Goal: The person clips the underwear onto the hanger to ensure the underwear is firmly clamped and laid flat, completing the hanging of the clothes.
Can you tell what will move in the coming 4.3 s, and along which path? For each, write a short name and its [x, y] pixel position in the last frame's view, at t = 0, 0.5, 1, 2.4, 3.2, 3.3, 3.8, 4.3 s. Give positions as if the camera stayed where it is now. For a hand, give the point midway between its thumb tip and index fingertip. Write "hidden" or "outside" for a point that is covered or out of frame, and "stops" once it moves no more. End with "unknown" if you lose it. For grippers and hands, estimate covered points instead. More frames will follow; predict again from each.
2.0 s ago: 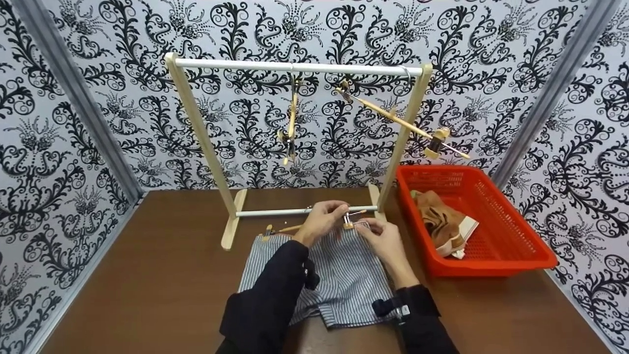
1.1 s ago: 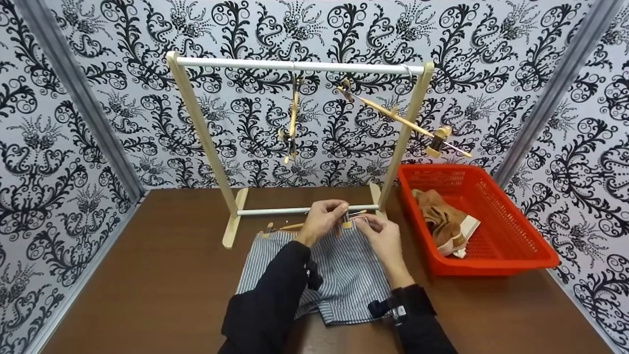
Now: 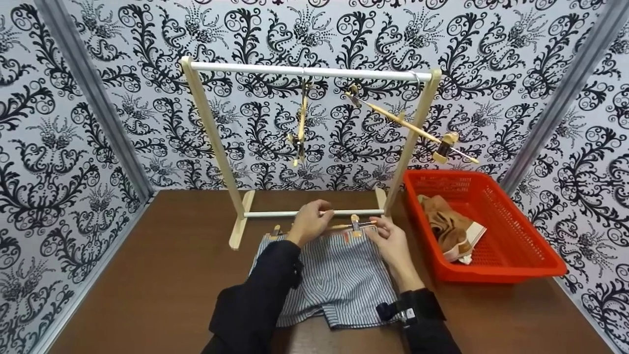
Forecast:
striped boxer shorts: [325, 278] [325, 278] [327, 279] [319, 264] [300, 273] [296, 274] [273, 264] [256, 249]
wooden clip hanger: [329, 228] [323, 230] [322, 232] [314, 212] [290, 226] [285, 227] [273, 210] [250, 155]
left hand: [333, 211] [315, 232] [317, 237] [307, 212] [259, 216] [259, 216] [254, 191] [230, 132]
right hand: [369, 227] [370, 229] [371, 232] [352, 221] [321, 236] [313, 242] [290, 228] [261, 173]

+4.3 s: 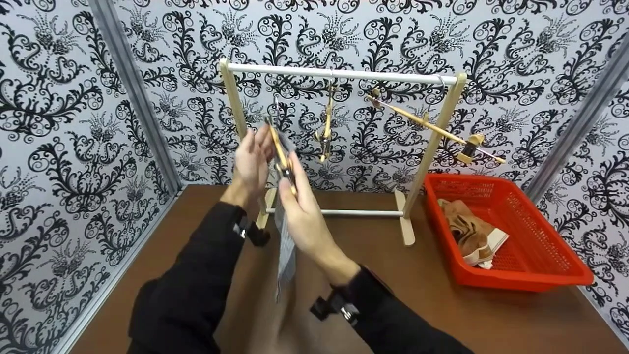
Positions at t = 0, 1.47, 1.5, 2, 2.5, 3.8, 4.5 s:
striped boxer shorts: [284, 236] [261, 205] [261, 205] [263, 189] [246, 169] stops
wooden clip hanger: [280, 149] [249, 115] [249, 115] [253, 113] [246, 114] stops
brown boxer briefs with white waistband: [472, 233] [472, 233] [472, 233] [472, 233] [472, 233] [467, 230] [427, 209]
left hand: [260, 129] [244, 108] [245, 108] [243, 115] [260, 144] [426, 254] [398, 239]
right hand: [290, 167] [253, 120] [252, 120] [256, 141] [334, 223] [477, 224] [454, 202]

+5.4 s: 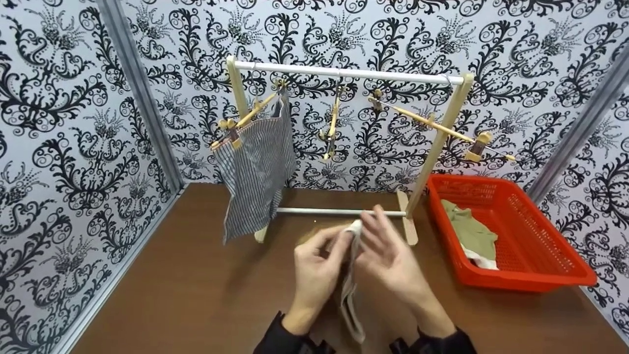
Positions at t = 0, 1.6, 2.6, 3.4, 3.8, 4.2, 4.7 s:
brown boxer briefs with white waistband: [348, 280] [344, 259] [323, 247] [361, 266] [358, 273] [355, 278] [356, 280]
left hand: [353, 234] [360, 243] [284, 213] [289, 221] [293, 228] [294, 235] [322, 268]
right hand: [369, 234] [331, 269] [373, 249] [423, 231] [419, 240] [412, 247] [390, 253]

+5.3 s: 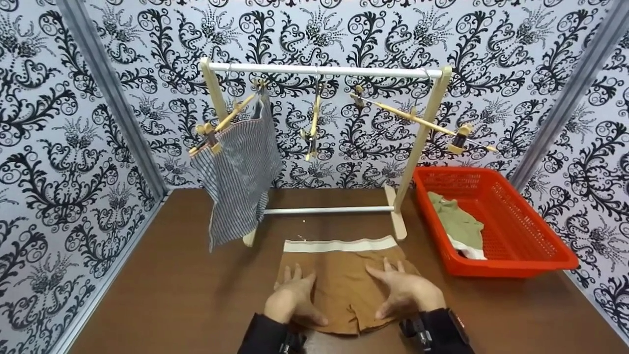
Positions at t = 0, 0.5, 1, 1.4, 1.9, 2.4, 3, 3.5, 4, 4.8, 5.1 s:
wooden clip hanger: [413, 118] [413, 118] [413, 118] [413, 118] [413, 118] [413, 116] [422, 117] [394, 204] [351, 225] [345, 228] [344, 232]
left hand: [323, 297] [322, 299] [330, 275] [365, 220] [385, 135] [403, 110] [388, 106] [323, 180] [292, 216] [294, 227] [294, 231]
right hand: [375, 294] [374, 296] [405, 230] [479, 178] [481, 143] [461, 134] [482, 137] [459, 206] [401, 210] [389, 225] [386, 227]

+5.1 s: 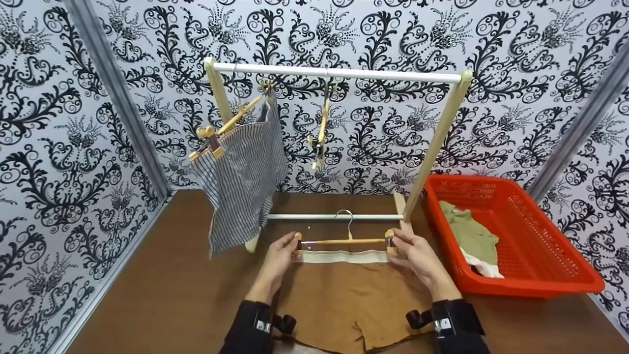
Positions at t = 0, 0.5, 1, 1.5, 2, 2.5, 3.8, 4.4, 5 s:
brown boxer briefs with white waistband: [351, 297] [351, 297] [351, 297] [351, 297] [351, 297] [351, 297] [351, 297] [351, 297] [330, 304]
left hand: [298, 239] [297, 243] [298, 241] [301, 245] [309, 258] [308, 260] [294, 259] [292, 255] [299, 258]
right hand: [394, 238] [389, 239] [392, 236] [394, 238] [388, 252] [386, 261] [303, 252] [302, 252] [297, 247]

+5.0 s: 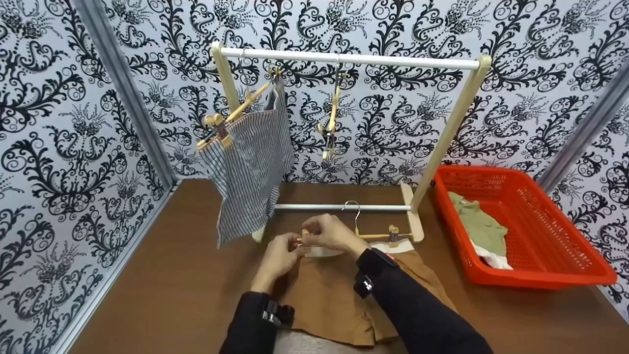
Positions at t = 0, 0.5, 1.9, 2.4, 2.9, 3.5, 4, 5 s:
wooden clip hanger: [359, 236] [362, 236] [347, 242] [347, 240] [350, 241] [345, 240] [353, 240] [357, 240]
left hand: [306, 249] [305, 246] [303, 241] [301, 236] [301, 236] [297, 238] [298, 234] [362, 244]
right hand: [305, 237] [303, 238] [310, 235] [307, 237] [306, 237] [343, 228] [397, 235] [409, 250]

